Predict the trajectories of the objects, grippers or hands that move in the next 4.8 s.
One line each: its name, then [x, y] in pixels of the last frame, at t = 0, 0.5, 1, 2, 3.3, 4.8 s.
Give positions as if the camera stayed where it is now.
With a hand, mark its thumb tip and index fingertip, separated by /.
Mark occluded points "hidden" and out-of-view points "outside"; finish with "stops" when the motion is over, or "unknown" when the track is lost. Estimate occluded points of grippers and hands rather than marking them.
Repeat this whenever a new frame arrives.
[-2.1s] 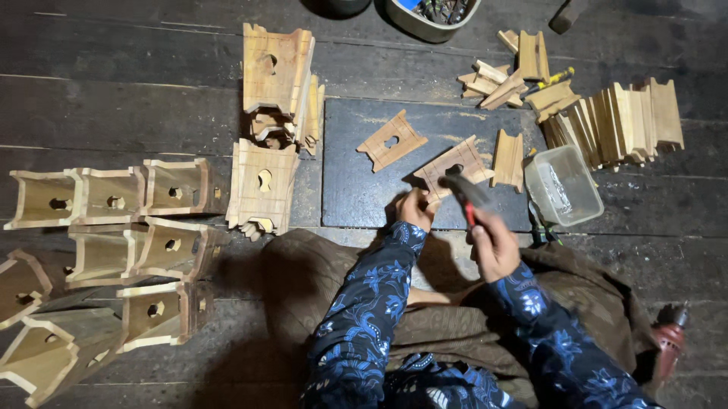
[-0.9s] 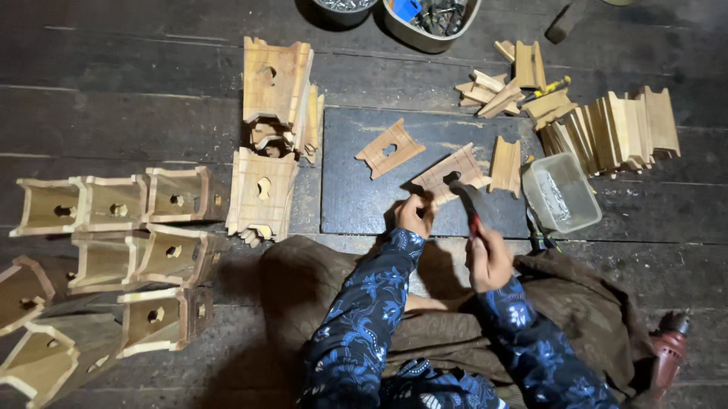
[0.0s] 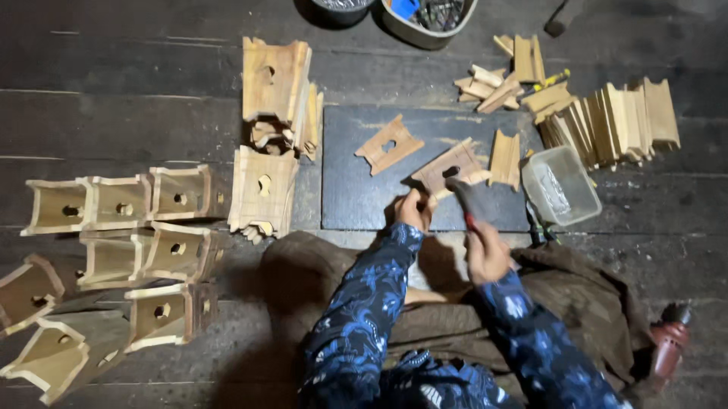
claw hammer with red and black handle: [470, 216] [476, 215] [489, 246] [489, 246] [489, 246] hidden
wooden assembly with keyhole cutout panel: [449, 170] [450, 166] [433, 171] [445, 176] stops
left hand: [426, 202]/[423, 198] [433, 200]/[424, 198] [421, 191]/[410, 192] [423, 202]/[409, 183] stops
right hand: [468, 231]/[461, 214] [480, 236]/[478, 218] [532, 218]/[537, 214] [559, 192]/[564, 182] [557, 183]/[563, 184] [452, 192]/[458, 191]

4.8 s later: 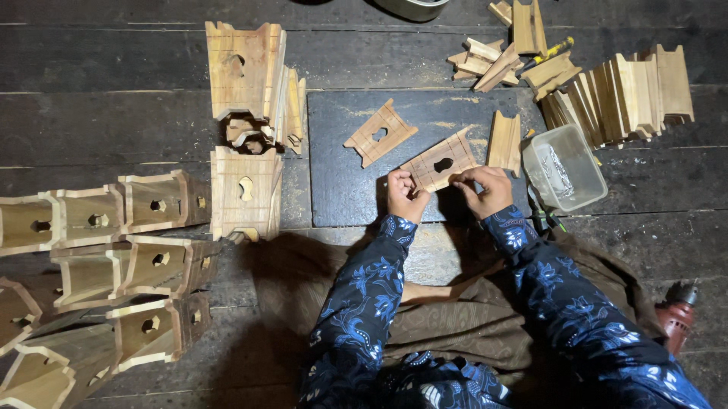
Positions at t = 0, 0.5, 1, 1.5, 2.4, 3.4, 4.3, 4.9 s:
claw hammer with red and black handle: hidden hidden hidden [485, 220] [505, 197] [498, 196] [476, 199] [475, 199]
left hand: [422, 192]/[408, 175] [423, 192]/[409, 175] [436, 184]/[413, 169] [432, 182]/[413, 165] [432, 185]/[424, 165] [432, 184]/[425, 168] [436, 183]/[420, 168] [433, 187]/[423, 174]
right hand: [451, 182]/[458, 182] [454, 180]/[458, 181] [451, 178]/[451, 182] [485, 215]/[491, 197] [493, 217]/[503, 190] [479, 218]/[488, 199] [478, 219]/[487, 201] [471, 219]/[477, 199]

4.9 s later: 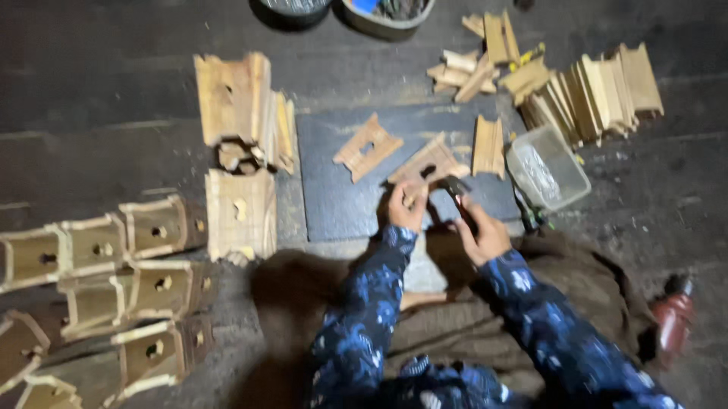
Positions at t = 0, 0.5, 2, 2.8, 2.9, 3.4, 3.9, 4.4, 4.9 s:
claw hammer with red and black handle: [460, 201] [463, 199] hidden hidden hidden hidden hidden hidden [547, 218]
wooden assembly with keyhole cutout panel: [429, 169] [430, 162] [385, 165] [399, 167] [407, 170] [431, 211] [411, 163] [443, 172] [416, 150]
plain notched wooden side panel: [488, 147] [488, 147] [494, 135] [454, 181] [450, 181] [424, 171] [450, 197] [455, 194] [431, 197]
left hand: [423, 193]/[412, 180] [430, 192]/[416, 180] [430, 207]/[386, 179] [425, 207]/[393, 174] [428, 210]/[400, 177] [426, 206]/[432, 199] [425, 208]/[390, 163] [426, 207]/[421, 155] [410, 193]/[394, 142]
right hand: [458, 220]/[462, 200] [463, 220]/[471, 201] [461, 148]/[472, 132] [464, 183]/[472, 138] [462, 186]/[480, 134] [448, 195]/[452, 172] [455, 199]/[464, 161] [443, 195]/[446, 188] [442, 198]/[438, 195]

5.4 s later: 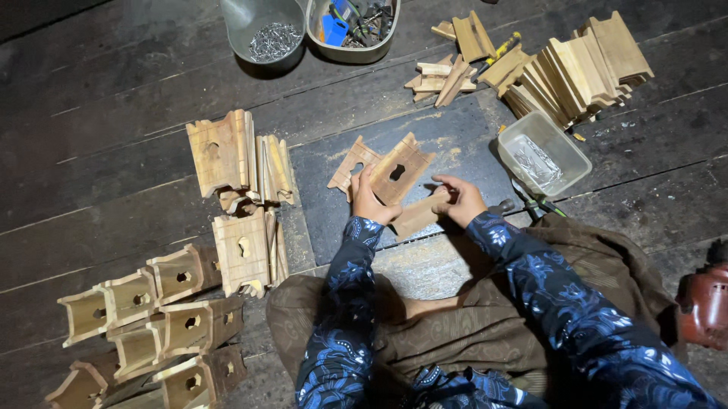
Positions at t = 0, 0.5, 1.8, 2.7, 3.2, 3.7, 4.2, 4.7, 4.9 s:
wooden assembly with keyhole cutout panel: [398, 170] [419, 180] [412, 187] stops
plain notched wooden side panel: [419, 214] [437, 201] [415, 205] [413, 204] [426, 203] hidden hidden hidden hidden
left hand: [395, 211]/[374, 166] [407, 214]/[401, 165] [390, 214]/[379, 203] [388, 214]/[378, 215] [422, 210]/[412, 195] [418, 205]/[412, 200] [418, 205]/[410, 205] [418, 205]/[413, 201] [418, 206]/[414, 200]
right hand: [432, 209]/[433, 176] [438, 206]/[454, 162] [445, 198]/[445, 190] [444, 199]/[440, 190] [443, 198]/[443, 192] [510, 156]/[511, 148] [537, 173]/[540, 164] [555, 145]/[552, 141] [534, 144]/[531, 139]

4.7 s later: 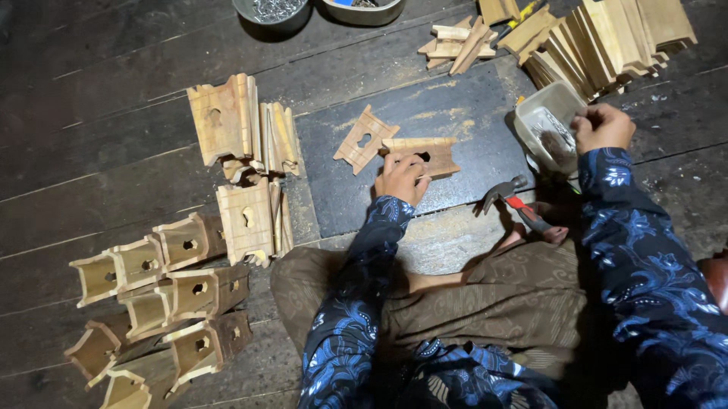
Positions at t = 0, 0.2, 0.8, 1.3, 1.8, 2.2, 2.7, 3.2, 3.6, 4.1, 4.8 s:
claw hammer with red and black handle: [519, 207] [519, 207] [519, 207] [519, 207] [519, 207] [516, 199] [511, 159] [484, 152] [493, 154] [497, 150] [506, 151]
right hand: [578, 118]/[576, 113] [555, 116]/[553, 110] [452, 171]/[444, 153] [448, 170]/[442, 165] [447, 174]/[437, 163] [504, 236]/[510, 187] [488, 169]/[502, 154] [453, 166]/[474, 138] [453, 166]/[477, 139] [451, 166]/[477, 138] [458, 168]/[487, 141]

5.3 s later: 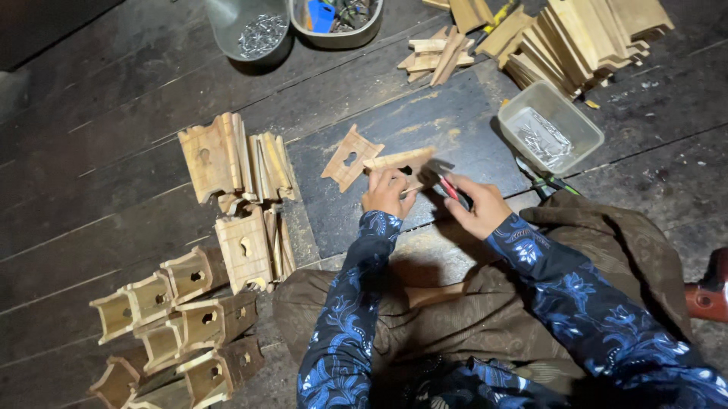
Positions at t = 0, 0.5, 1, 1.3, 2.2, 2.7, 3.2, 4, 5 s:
claw hammer with red and black handle: [450, 190] [460, 190] [456, 189] [463, 187] [447, 191] [447, 192] [449, 196] hidden [474, 219]
left hand: [414, 192]/[405, 189] [413, 194]/[403, 190] [414, 194]/[404, 190] [415, 193]/[404, 190] [413, 191]/[403, 191] [415, 194]/[404, 191] [415, 192]/[406, 187] [399, 202]/[394, 199] [402, 200]/[396, 199]
right hand: [447, 201]/[446, 178] [453, 200]/[456, 179] [447, 200]/[450, 181] [451, 198]/[454, 181] [451, 198]/[453, 181] [448, 202]/[448, 185] [447, 207]/[448, 189] [424, 168]/[412, 154] unknown

